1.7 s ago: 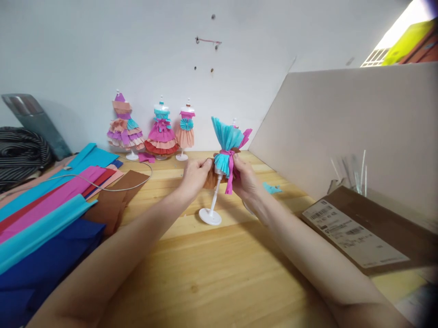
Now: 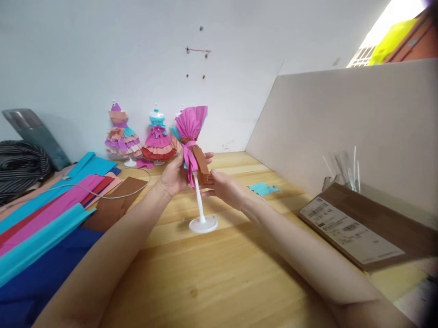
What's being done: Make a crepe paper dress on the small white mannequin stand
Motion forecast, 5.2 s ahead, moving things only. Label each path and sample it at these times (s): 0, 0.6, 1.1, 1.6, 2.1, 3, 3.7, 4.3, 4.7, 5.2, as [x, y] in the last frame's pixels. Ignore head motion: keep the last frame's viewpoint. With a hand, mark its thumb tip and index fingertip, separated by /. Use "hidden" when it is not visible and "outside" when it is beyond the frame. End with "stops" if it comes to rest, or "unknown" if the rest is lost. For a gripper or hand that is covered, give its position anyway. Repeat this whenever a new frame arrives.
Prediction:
small white mannequin stand wrapped in blue, pink and brown crepe paper: [194, 162] [200, 169] [206, 175] [211, 173] [213, 170] [201, 195] [188, 252] [187, 242] [184, 240] [187, 235]
right hand: [209, 169]/[199, 179] [208, 174]/[206, 178] [216, 165]/[212, 172] [221, 161]/[220, 167] [220, 157]/[209, 169] [201, 191]/[203, 203] [198, 237]/[190, 228] [199, 235]/[189, 232] [195, 261]/[193, 256] [194, 250]/[196, 255]

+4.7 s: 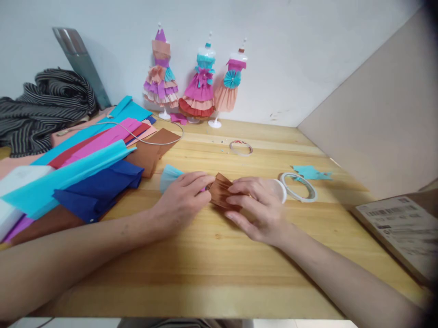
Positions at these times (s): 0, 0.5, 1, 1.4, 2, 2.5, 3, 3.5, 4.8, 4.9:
small white mannequin stand wrapped in blue, pink and brown crepe paper: [218, 190] [220, 188] [224, 185] stops
left hand: [206, 197]/[207, 200] [210, 196]/[207, 201] [220, 193]/[216, 197] [216, 190]/[214, 198] [215, 189]/[213, 198] [215, 190]/[213, 200] [214, 190]/[214, 197] [211, 189]/[212, 200] [207, 189]/[213, 194] [207, 188]/[212, 195]
right hand: [228, 210]/[228, 206] [226, 202]/[228, 207] [227, 200]/[230, 199] [228, 198]/[228, 197] [230, 197]/[229, 197] [231, 197]/[228, 189] [232, 196]/[228, 194] [250, 187]/[252, 191] [238, 199]/[241, 192] [237, 200]/[241, 196]

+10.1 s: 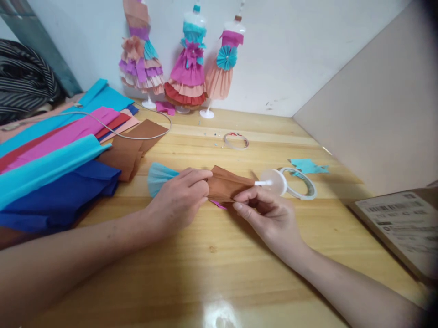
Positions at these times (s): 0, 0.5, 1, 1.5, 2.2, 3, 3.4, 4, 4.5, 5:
left hand: [204, 190]/[203, 200] [202, 191]/[208, 195] [203, 190]/[204, 198] [202, 190]/[205, 198] [201, 190]/[205, 197] [205, 189]/[214, 187] [207, 189]/[211, 191] [205, 187]/[210, 192] [207, 193]/[208, 196] [207, 190]/[206, 197]
right hand: [233, 202]/[236, 206] [235, 201]/[236, 201] [236, 201]/[237, 198] [247, 193]/[249, 192] [233, 200]/[235, 191] [237, 198]/[236, 198] stops

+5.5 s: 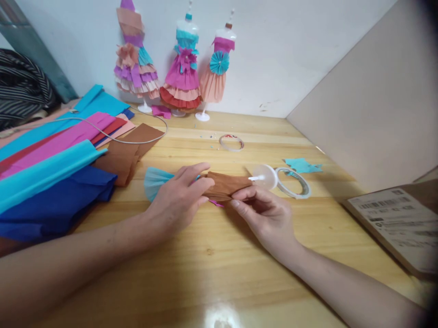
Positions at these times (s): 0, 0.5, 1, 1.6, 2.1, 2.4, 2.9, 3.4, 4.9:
left hand: [202, 192]/[209, 189] [206, 195]/[207, 193] [206, 196]/[206, 200] [206, 193]/[204, 199] [204, 193]/[209, 194] [204, 192]/[205, 198] [204, 190]/[204, 197] [204, 189]/[204, 196] [204, 190]/[208, 196]
right hand: [232, 199]/[234, 203] [232, 200]/[233, 204] [232, 200]/[234, 205] [232, 202]/[233, 207] [230, 204]/[234, 209] [232, 202]/[235, 201] [234, 199]/[237, 204] [235, 199]/[235, 191] [236, 196]/[234, 190]

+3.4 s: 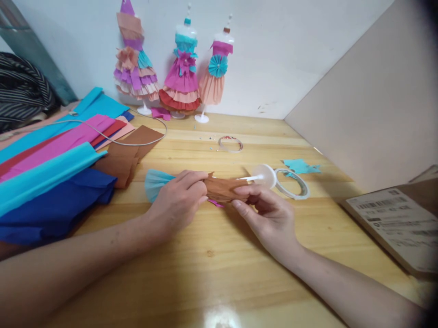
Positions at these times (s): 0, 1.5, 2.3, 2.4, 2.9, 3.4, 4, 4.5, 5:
left hand: [203, 191]/[204, 197] [204, 192]/[208, 197] [201, 189]/[201, 197] [201, 189]/[201, 197] [203, 190]/[213, 184] [205, 198]/[209, 197] [207, 194]/[208, 198] stops
right hand: [235, 201]/[235, 193] [236, 198]/[233, 191] [234, 197]/[237, 203] [235, 197]/[237, 204] [236, 198]/[235, 191] [234, 198]/[232, 189] [234, 201]/[231, 195] [225, 205]/[228, 202] [226, 203]/[236, 210]

